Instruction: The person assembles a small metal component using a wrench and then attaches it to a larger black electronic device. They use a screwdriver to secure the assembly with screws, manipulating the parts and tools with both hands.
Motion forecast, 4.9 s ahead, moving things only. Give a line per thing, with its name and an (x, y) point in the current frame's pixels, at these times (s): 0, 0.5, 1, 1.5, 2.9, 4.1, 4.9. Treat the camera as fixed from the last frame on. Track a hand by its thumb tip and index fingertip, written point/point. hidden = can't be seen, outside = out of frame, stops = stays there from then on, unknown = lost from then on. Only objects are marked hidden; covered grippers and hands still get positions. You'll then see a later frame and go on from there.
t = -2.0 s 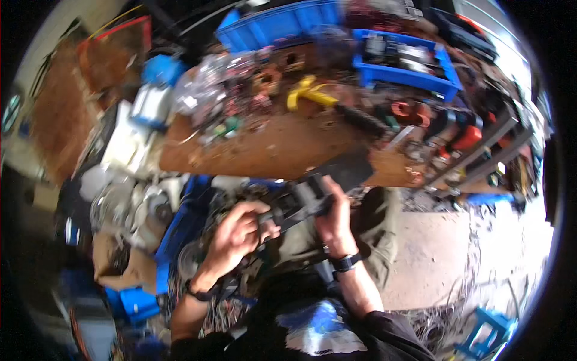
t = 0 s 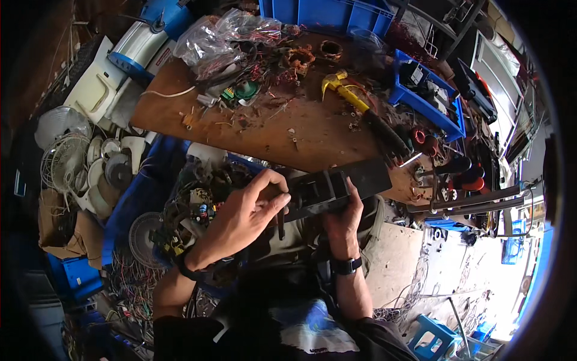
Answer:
long black metal plate with bracket: (329, 189) (327, 189) (326, 187) (325, 181) (326, 133) stops
metal lever handle with square shaft: (281, 209) (278, 183) (277, 194) (262, 174) (267, 180) (324, 211) (333, 208)
green-handled screwdriver: hidden hidden hidden hidden (372, 194) (350, 135) (350, 135)
round metal collar: hidden hidden hidden hidden hidden (342, 212) (368, 217)
left hand: (287, 200)/(283, 192) (284, 187)/(281, 182) (284, 205)/(279, 187) (267, 180)/(258, 168) (258, 188)/(260, 183) (315, 217)/(327, 198) (329, 212)/(325, 199)
right hand: (350, 180)/(337, 168) (352, 180)/(338, 168) (350, 178)/(338, 168) (351, 174)/(342, 165) (368, 193)/(360, 195) (341, 228)/(345, 199) (375, 224)/(365, 204)

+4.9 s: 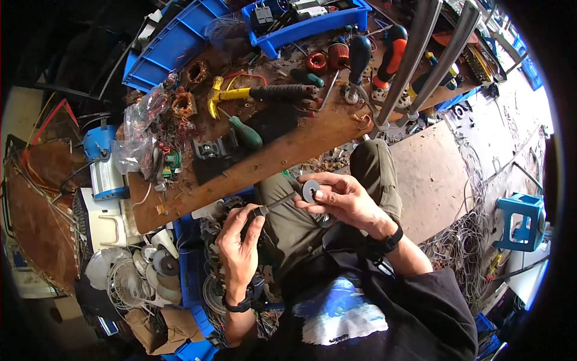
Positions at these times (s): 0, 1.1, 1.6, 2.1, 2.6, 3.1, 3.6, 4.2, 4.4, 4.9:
metal lever handle with square shaft: (263, 211) (268, 216) (282, 220) (280, 218) (291, 214) (284, 210) (272, 215) (271, 219) (268, 222) (266, 222)
round metal collar: (311, 190) (318, 204) (318, 206) (320, 204) (316, 209) (312, 214) hidden hidden hidden hidden
left hand: (260, 218)/(255, 207) (271, 222)/(262, 206) (284, 227)/(279, 208) (282, 224)/(273, 206) (291, 223)/(283, 206) (287, 218)/(277, 202) (277, 221)/(274, 209) (276, 223)/(274, 212) (272, 225)/(271, 214) (274, 230)/(264, 212)
right hand: (319, 193)/(302, 179) (311, 188)/(291, 189) (293, 221)/(289, 213) (306, 206)/(298, 210) (308, 201)/(299, 206) (307, 199)/(304, 214) (302, 206)/(309, 224) (298, 220)/(306, 220) (294, 223)/(302, 219) (299, 208)/(303, 227)

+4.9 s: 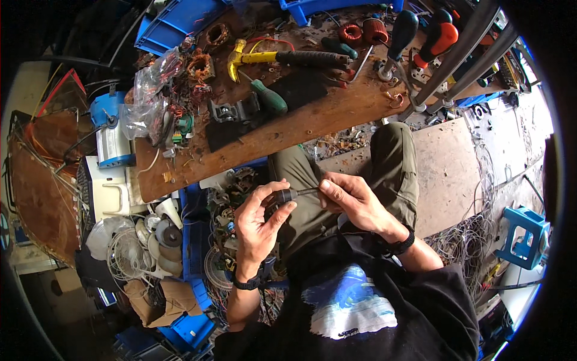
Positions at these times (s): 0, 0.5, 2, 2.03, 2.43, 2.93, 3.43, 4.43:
metal lever handle with square shaft: (286, 196) (301, 200) (313, 200) (314, 201) (314, 200) (302, 191) (291, 189) (294, 187)
left hand: (293, 205)/(284, 185) (310, 203)/(304, 186) (320, 205)/(315, 188) (320, 205)/(315, 188) (321, 204)/(315, 188) (300, 200)/(291, 185) (284, 192)/(284, 185) (278, 197)/(286, 210)
right hand: (325, 183)/(325, 205) (309, 184)/(308, 196) (311, 192)/(318, 201) (311, 192)/(318, 201) (311, 193)/(319, 202) (318, 180)/(320, 199) (322, 177)/(325, 202) (324, 173)/(337, 201)

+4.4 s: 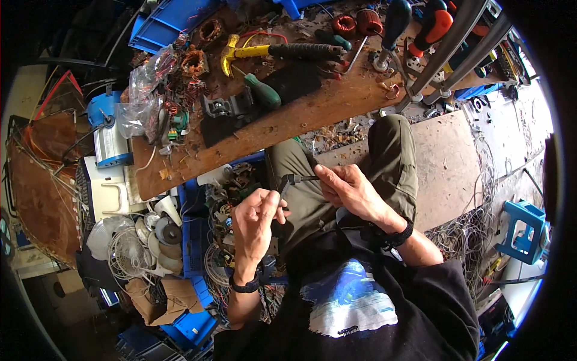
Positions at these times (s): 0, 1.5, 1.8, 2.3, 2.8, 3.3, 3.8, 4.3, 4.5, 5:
metal lever handle with square shaft: (289, 180) (286, 183) (296, 186) (342, 195) (339, 193) (334, 185) (367, 161) (370, 162) stops
round metal collar: hidden hidden hidden hidden (410, 183) (461, 198) (508, 253) (429, 284) hidden hidden
left hand: (273, 191)/(281, 205) (280, 187)/(287, 200) (294, 191)/(294, 195) (321, 191)/(343, 185) (325, 191)/(343, 187) (324, 183)/(335, 176) (372, 176)/(364, 156) (396, 155)/(393, 144) (389, 153)/(388, 145) (371, 171)/(376, 162)
right hand: (320, 167)/(334, 194) (320, 183)/(329, 197) (322, 182)/(320, 193) (358, 184)/(350, 201) (418, 176)/(408, 173) (468, 199)/(456, 180) (511, 256)/(510, 248) (435, 286)/(435, 287) (491, 316)/(492, 314) (498, 242)/(496, 238)

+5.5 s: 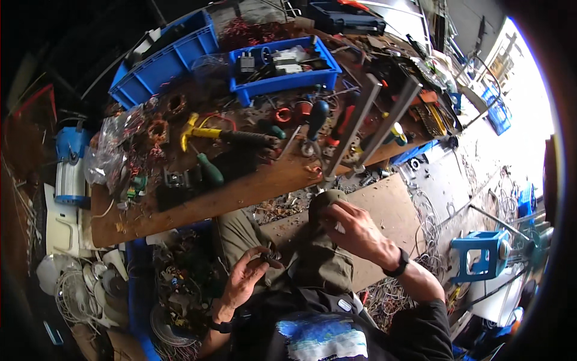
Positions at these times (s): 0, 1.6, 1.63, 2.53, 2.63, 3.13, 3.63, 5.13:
metal lever handle with square shaft: (268, 258) (250, 225) (251, 224) (268, 216) (267, 217) (268, 247) (238, 243) (263, 242)
silver hex key: (289, 143) (265, 225) (266, 225) (276, 218) (276, 219) (280, 195) (284, 170) (289, 164)
left hand: (266, 265)/(269, 251) (251, 231)/(246, 209) (252, 230)/(246, 209) (279, 234)/(266, 202) (278, 235)/(266, 204) (270, 262)/(271, 236) (238, 253)/(242, 243) (260, 252)/(255, 235)
right hand: (327, 226)/(326, 215) (271, 225)/(272, 218) (272, 225)/(274, 218) (275, 227)/(284, 222) (275, 228)/(284, 225) (281, 253)/(284, 248) (279, 193)/(278, 184) (267, 247)/(265, 237)

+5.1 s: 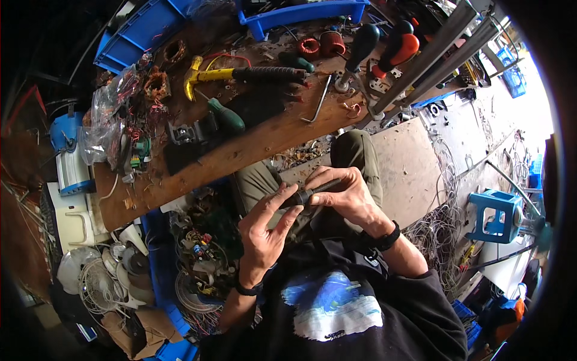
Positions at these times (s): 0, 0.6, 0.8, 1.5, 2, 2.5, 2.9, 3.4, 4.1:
metal lever handle with square shaft: (301, 197) (311, 200) (321, 199) (339, 197) (307, 185) hidden hidden hidden hidden
left hand: (299, 209)/(291, 189) (311, 206)/(307, 190) (321, 204)/(317, 187) (331, 198)/(331, 189) (304, 199)/(310, 198) (288, 203)/(294, 200) (280, 202)/(286, 199) (271, 213)/(276, 209) (266, 220)/(269, 214)
right hand: (308, 203)/(304, 191) (323, 203)/(318, 195) (335, 202)/(329, 192) (371, 196)/(363, 183) (476, 116)/(475, 111) (477, 80)/(477, 78) (465, 53)/(459, 58) (448, 31)/(447, 28) (418, 19)/(416, 19)

